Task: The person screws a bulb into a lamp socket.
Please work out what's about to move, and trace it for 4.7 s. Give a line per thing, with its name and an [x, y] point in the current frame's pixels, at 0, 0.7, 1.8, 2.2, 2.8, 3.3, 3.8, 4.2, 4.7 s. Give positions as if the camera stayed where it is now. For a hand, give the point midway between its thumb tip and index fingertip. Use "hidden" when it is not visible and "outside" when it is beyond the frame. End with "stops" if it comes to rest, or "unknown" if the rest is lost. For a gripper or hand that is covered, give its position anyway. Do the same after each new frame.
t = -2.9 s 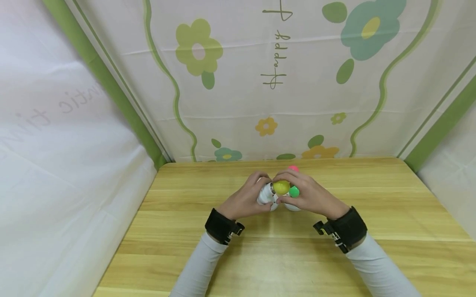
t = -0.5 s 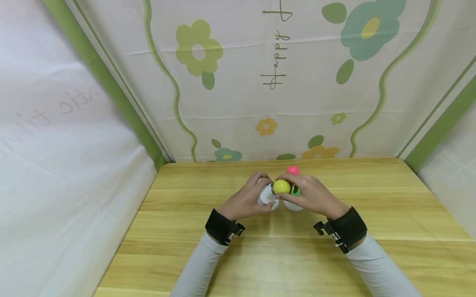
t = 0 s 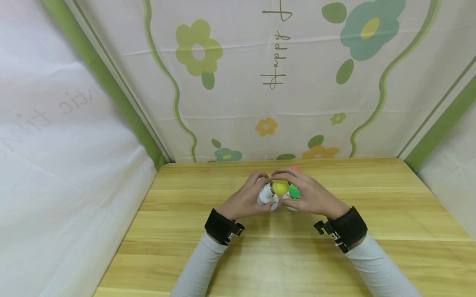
yellow light bulb: [280, 187] [280, 188] [281, 188] [281, 187] [279, 184] [277, 185] [274, 186] [271, 185] [266, 176]
left hand: [273, 197] [273, 196] [274, 198] [275, 197] [275, 191] [274, 188] [275, 189] [274, 187] [268, 178]

